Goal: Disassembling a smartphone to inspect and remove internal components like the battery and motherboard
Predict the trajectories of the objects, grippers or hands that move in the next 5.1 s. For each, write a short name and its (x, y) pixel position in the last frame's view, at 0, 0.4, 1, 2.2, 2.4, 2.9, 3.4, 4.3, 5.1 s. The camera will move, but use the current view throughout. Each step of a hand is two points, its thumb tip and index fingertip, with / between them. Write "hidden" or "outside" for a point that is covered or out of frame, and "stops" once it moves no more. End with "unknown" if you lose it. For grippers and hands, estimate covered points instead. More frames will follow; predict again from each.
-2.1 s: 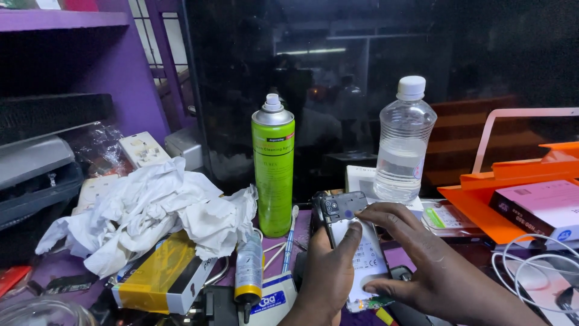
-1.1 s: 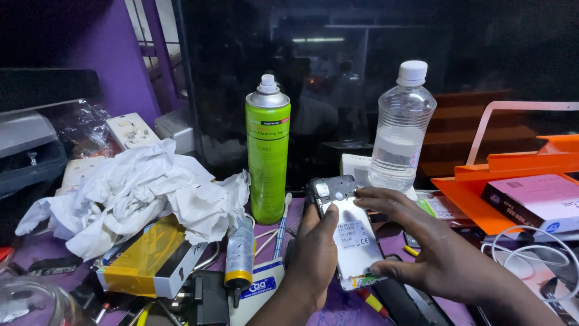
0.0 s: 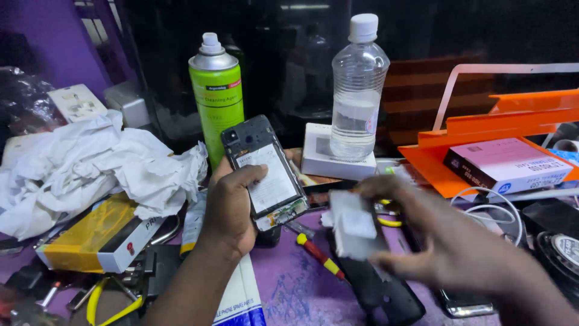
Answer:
opened black smartphone: (264, 172) (274, 180) (304, 196) (305, 245) (301, 266) (307, 273) (304, 279) stops
silver metal battery cover plate: (356, 226) (289, 311) (289, 311) (289, 311) (289, 311) hidden hidden hidden hidden
small black plastic speaker cover: hidden hidden hidden (382, 236) (381, 240) (342, 237) (343, 236) hidden (326, 229)
left hand: (266, 172)/(269, 145) (279, 168)/(285, 147) (305, 176)/(337, 180) (330, 221)/(339, 223) (333, 244)/(332, 242) (331, 266)/(316, 237) (313, 229)/(322, 225) (316, 214)/(320, 225) (313, 213)/(315, 223)
right hand: (367, 259)/(356, 197) (333, 279)/(320, 243) (373, 253)/(350, 237) (378, 225)/(365, 217) (373, 227)/(365, 220) (340, 225)/(327, 215) (342, 224)/(330, 212) (328, 221)/(325, 219) (363, 234)/(363, 234)

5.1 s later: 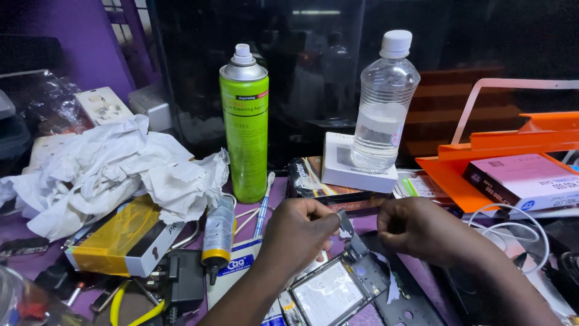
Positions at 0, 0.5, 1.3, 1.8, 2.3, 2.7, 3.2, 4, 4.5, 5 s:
small black plastic speaker cover: (351, 235) (356, 231) (365, 211) (361, 206) (351, 199) (353, 199) (354, 199) (355, 202) (366, 207) (360, 203)
left hand: (338, 219)/(340, 229) (338, 214)/(341, 224) (354, 227)/(354, 211) (351, 224)/(352, 214) (349, 218)/(344, 213) (357, 224)/(351, 216) (353, 223)/(349, 217) (343, 219)/(343, 203) (354, 230)/(353, 200) (347, 230)/(344, 200)
right hand: (383, 240)/(384, 241) (380, 248)/(376, 232) (373, 211)/(368, 223) (370, 213)/(360, 206) (355, 218)/(354, 209) (355, 219)/(355, 213) (360, 215)/(362, 216) (372, 238)/(371, 240) (371, 215)/(365, 200) (377, 214)/(367, 197)

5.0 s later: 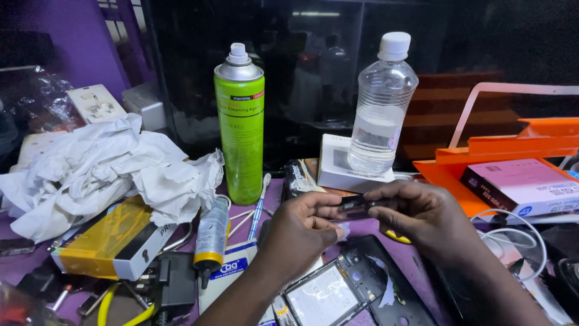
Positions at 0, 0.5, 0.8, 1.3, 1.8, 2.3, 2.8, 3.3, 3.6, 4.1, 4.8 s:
opened black smartphone: (327, 292) (350, 287) (351, 287) (352, 286) (334, 263) (318, 204) (305, 194) (301, 192) (298, 189) stops
small black plastic speaker cover: (357, 206) (381, 199) (374, 200) (375, 199) (394, 180) (375, 201) (339, 226) stops
left hand: (344, 233)/(341, 202) (331, 300)/(331, 257) (334, 303)/(327, 255) (349, 316)/(338, 264) (348, 257)/(351, 242) (314, 188)/(311, 169) (307, 190)/(300, 165) (304, 187)/(294, 162) (303, 185)/(291, 157) (307, 195)/(289, 157) (315, 200)/(294, 158)
right hand: (374, 217)/(364, 200) (376, 209)/(378, 199) (375, 210)/(377, 201) (376, 205)/(376, 196) (400, 182)/(403, 158) (391, 195)/(387, 177) (353, 223)/(345, 200) (347, 229)/(341, 202) (345, 228)/(343, 205) stops

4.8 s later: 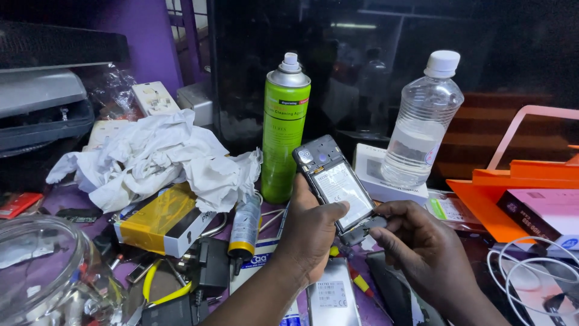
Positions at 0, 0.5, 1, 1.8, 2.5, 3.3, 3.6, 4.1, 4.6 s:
opened black smartphone: (337, 188) (336, 189) (350, 182) (352, 184) (350, 175) (354, 174) (356, 176) (363, 183) (364, 180)
small black plastic speaker cover: (364, 231) (364, 230) (375, 223) (377, 227) (374, 219) (377, 222) (379, 224) (386, 227) (386, 226)
left hand: (348, 204)/(330, 163) (347, 206)/(326, 159) (370, 238)/(347, 161) (374, 235)/(350, 168) (376, 226)/(327, 164) (379, 229)/(342, 161) (381, 231)/(343, 160) (381, 234)/(365, 178) (374, 230)/(368, 179)
right hand: (374, 236)/(374, 217) (372, 236)/(374, 215) (375, 231)/(384, 209) (392, 216)/(391, 236) (388, 232)/(395, 203) (396, 217)/(391, 210) (395, 218)/(396, 225) (403, 217)/(405, 247) (405, 215)/(401, 241)

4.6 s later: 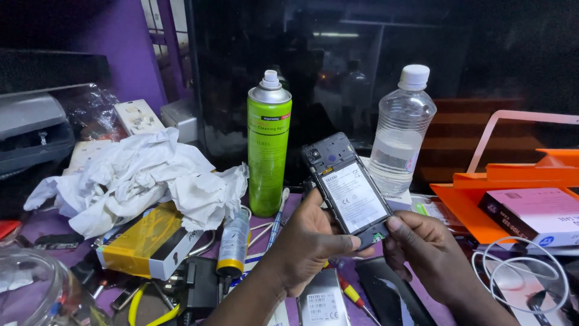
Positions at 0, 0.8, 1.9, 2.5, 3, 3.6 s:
opened black smartphone: (349, 191) (348, 192) (332, 183) (341, 191) (343, 187) (363, 213)
silver metal battery cover plate: (323, 301) (323, 301) (323, 301) (317, 301) (398, 269) (417, 217)
small black plastic speaker cover: (373, 235) (372, 235) (354, 223) (359, 231) (357, 232) (372, 260)
left hand: (360, 241)/(353, 189) (354, 236)/(354, 189) (331, 215)/(337, 187) (337, 219)/(347, 187) (333, 218)/(345, 176) (358, 244)/(373, 192)
right hand: (390, 223)/(389, 249) (388, 220)/(387, 249) (337, 316)/(316, 268) outside/(296, 281) (392, 233)/(387, 217) (436, 200)/(428, 172)

